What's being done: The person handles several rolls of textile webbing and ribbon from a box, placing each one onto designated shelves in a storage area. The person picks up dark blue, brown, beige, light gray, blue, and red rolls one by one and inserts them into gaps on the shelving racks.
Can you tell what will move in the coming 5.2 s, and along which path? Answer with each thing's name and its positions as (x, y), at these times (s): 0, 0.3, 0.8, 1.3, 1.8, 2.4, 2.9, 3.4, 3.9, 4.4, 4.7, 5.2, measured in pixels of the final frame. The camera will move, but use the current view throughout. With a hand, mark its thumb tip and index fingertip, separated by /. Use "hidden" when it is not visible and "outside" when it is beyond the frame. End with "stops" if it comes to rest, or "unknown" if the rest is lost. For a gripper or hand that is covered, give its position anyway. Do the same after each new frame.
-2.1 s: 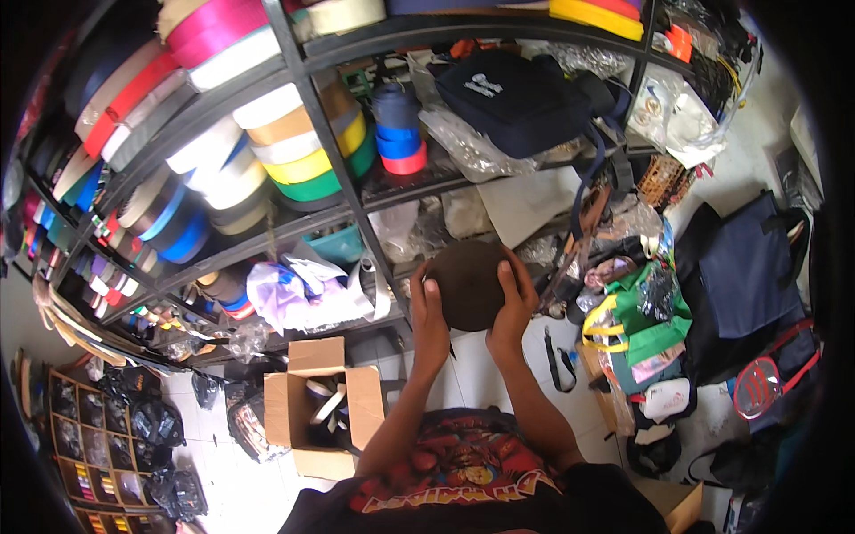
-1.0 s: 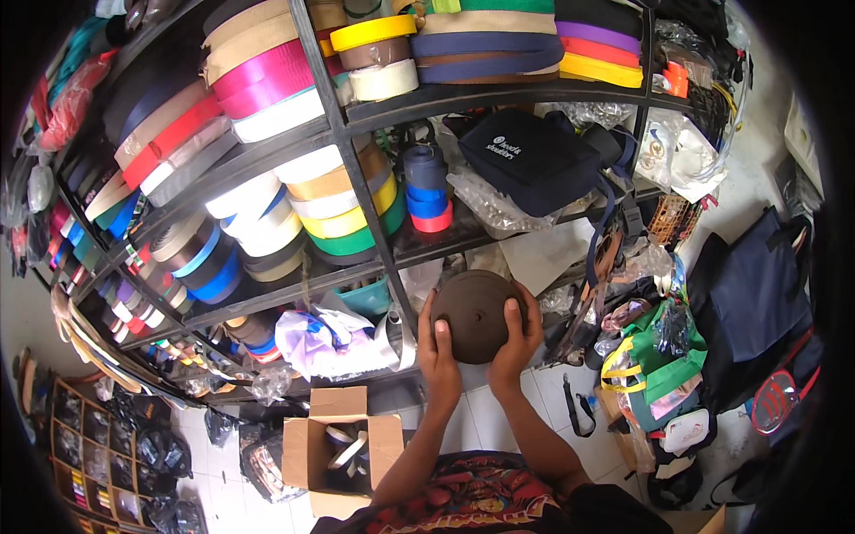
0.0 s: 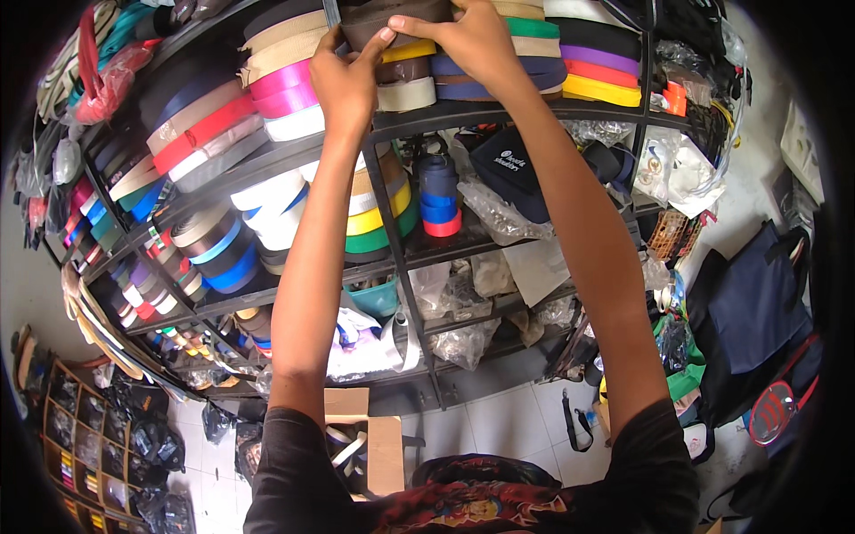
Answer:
dark brown webbing roll: (394, 19) (393, 24) (404, 25) (409, 33) (406, 29) (406, 39) hidden hidden hidden hidden hidden hidden
beige webbing roll: (350, 447) (350, 447) (350, 447) (350, 447) (350, 447) (350, 447) (350, 447) (350, 447) (339, 457) (337, 462) (339, 466) (334, 458)
left hand: (391, 32)/(365, 28) (395, 30)/(350, 36) (404, 27)/(364, 28) (394, 29)/(364, 30) (392, 34)/(364, 33) (390, 51)/(372, 40) (296, 332)/(298, 332) (368, 453)/(360, 442) (374, 457)/(373, 460) (361, 466)/(351, 462) (355, 474)/(350, 465) (344, 469)/(339, 462)
right hand: (400, 21)/(418, 1) (402, 18)/(428, 11) (412, 16)/(441, 13) (416, 18)/(442, 12) (419, 25)/(443, 18) (424, 28)/(448, 18) (488, 176)/(494, 169) (445, 386)/(446, 383) (472, 446)/(472, 443) (467, 456)/(467, 453) stops

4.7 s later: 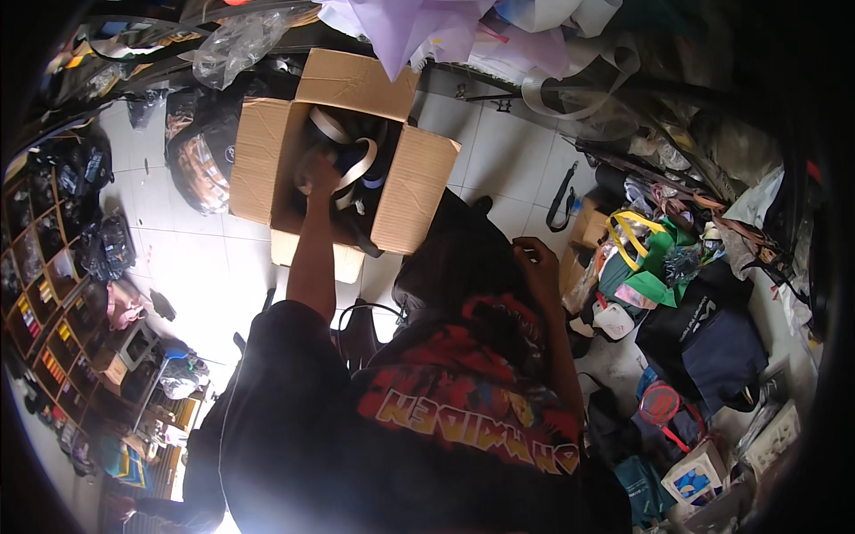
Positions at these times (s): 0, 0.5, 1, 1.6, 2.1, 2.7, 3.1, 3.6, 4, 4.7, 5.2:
beige webbing roll: (315, 171) (314, 165) (315, 172) (674, 332) (683, 344) (662, 348) (666, 370) (681, 375) (687, 384) (684, 367) (697, 352)
left hand: (328, 170)/(323, 153) (317, 168)/(311, 154) (296, 182)/(291, 162) (598, 240)/(592, 213) (612, 249)/(613, 239) (611, 245)/(600, 245) (637, 302)/(623, 275) (635, 305)/(630, 276) (653, 306)/(648, 278) (645, 264)/(637, 247) (642, 231)/(625, 217)
right hand: (517, 249)/(516, 241) (519, 251)/(518, 243) (521, 232)/(517, 223) (633, 266)/(638, 232) (652, 285)/(653, 256) (632, 282)/(626, 252) (656, 289)/(663, 259) (643, 302)/(650, 278) (648, 296)/(651, 277) (655, 278)/(650, 257) (669, 271)/(670, 239)

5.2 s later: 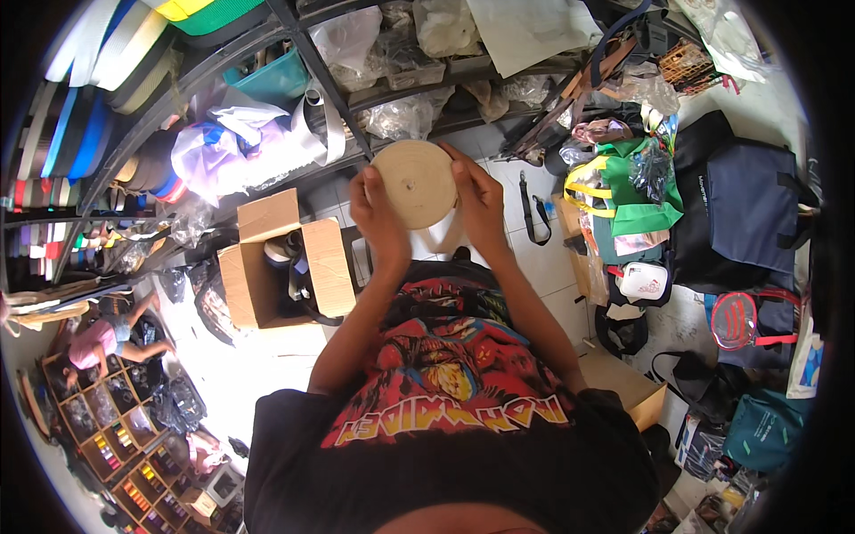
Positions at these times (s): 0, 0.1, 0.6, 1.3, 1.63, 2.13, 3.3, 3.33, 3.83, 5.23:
beige webbing roll: (412, 184) (423, 186) (433, 191) (444, 191) (436, 197) (449, 195) (391, 29) (395, 5) hidden hidden
left hand: (372, 169)/(388, 173) (383, 174)/(395, 176) (399, 172)/(415, 175) (409, 176)/(412, 175) (414, 178)/(419, 184) (432, 179)/(434, 185) (328, 13)/(351, 18) outside/(350, 1) unknown
right hand: (450, 167)/(445, 148) (451, 162)/(447, 143) (464, 161)/(452, 152) (464, 157)/(454, 147) (460, 163)/(453, 156) (465, 159)/(453, 151) (395, 115)/outside (394, 100)/outside unknown

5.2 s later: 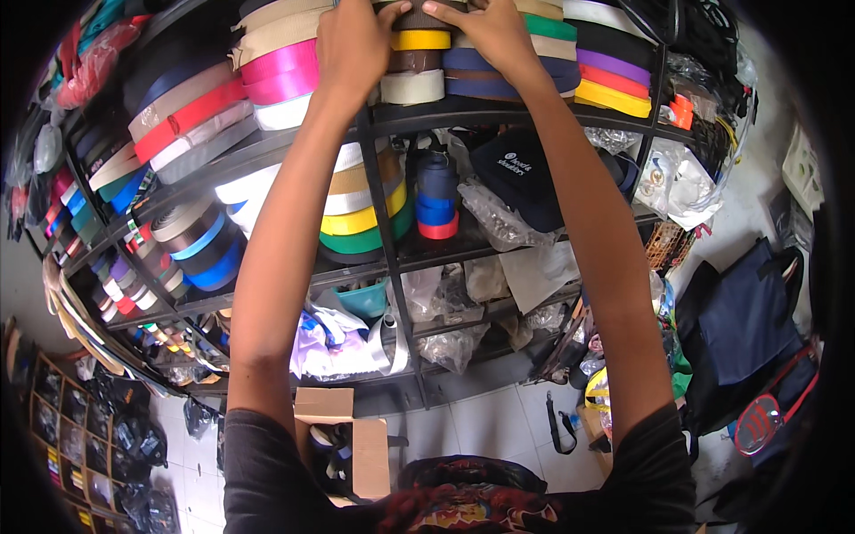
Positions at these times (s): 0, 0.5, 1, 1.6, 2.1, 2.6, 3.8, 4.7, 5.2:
light gray webbing roll: (324, 433) (324, 433) (324, 433) (324, 438) (316, 448) (317, 455) (393, 419) (494, 370) (516, 352)
left hand: outside (263, 326)/(271, 327) (318, 465)/(312, 465) (338, 438)/(314, 442) (321, 456)/(306, 450) (322, 453)/(312, 460) (385, 427)/(380, 406) (452, 347)/(461, 357) (482, 321)/(486, 329)
right hand: (432, 1)/outside (475, 219)/(485, 206) (412, 442)/(411, 440) (405, 461)/(406, 459) (405, 457)/(407, 455) (393, 454)/(393, 453) (413, 428)/(414, 406) (527, 354)/(529, 337) (540, 342)/(541, 332)

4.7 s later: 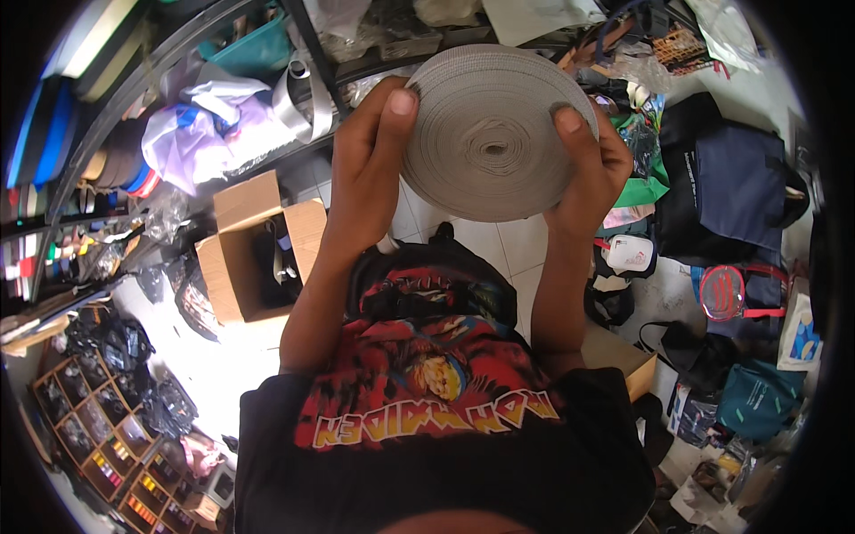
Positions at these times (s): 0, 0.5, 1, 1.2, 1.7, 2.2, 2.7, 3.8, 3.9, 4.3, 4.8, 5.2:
light gray webbing roll: (494, 135) (526, 106) (532, 47) (515, 49) (517, 10) outside outside hidden hidden hidden hidden hidden
left hand: (406, 89)/(421, 107) (467, 41)/(465, 59) (458, 15)/(458, 23) outside/(445, 10) outside outside unknown
right hand: (555, 114)/(551, 84) (569, 96)/(559, 79) (612, 30)/(602, 14) (580, 19)/outside (608, 9)/outside outside unknown

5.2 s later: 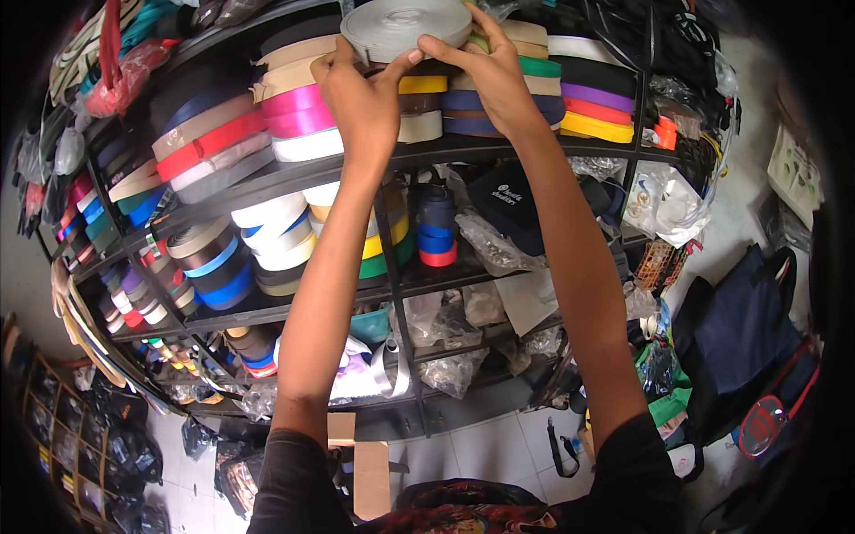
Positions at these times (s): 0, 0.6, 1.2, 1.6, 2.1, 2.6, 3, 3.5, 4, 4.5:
light gray webbing roll: (406, 27) (422, 16) (426, 18) (426, 24) (420, 22) (423, 27) hidden hidden hidden hidden
left hand: (417, 58)/(356, 43) (418, 20)/(386, 36) (404, 19)/(380, 34) (412, 24)/(379, 29) (417, 23)/(368, 29) (404, 32)/(379, 26) (404, 118)/(393, 105) (375, 452)/(377, 452) (344, 490)/(332, 480) (347, 487)/(341, 475)
right hand: (427, 42)/(447, 2) (445, 18)/(460, 22) (445, 18)/(471, 25) (437, 22)/(470, 18) (427, 21)/(474, 15) (434, 23)/(476, 14) (437, 36)/(486, 26) (436, 371)/(438, 364) (431, 458)/(431, 453) (448, 462)/(448, 459)

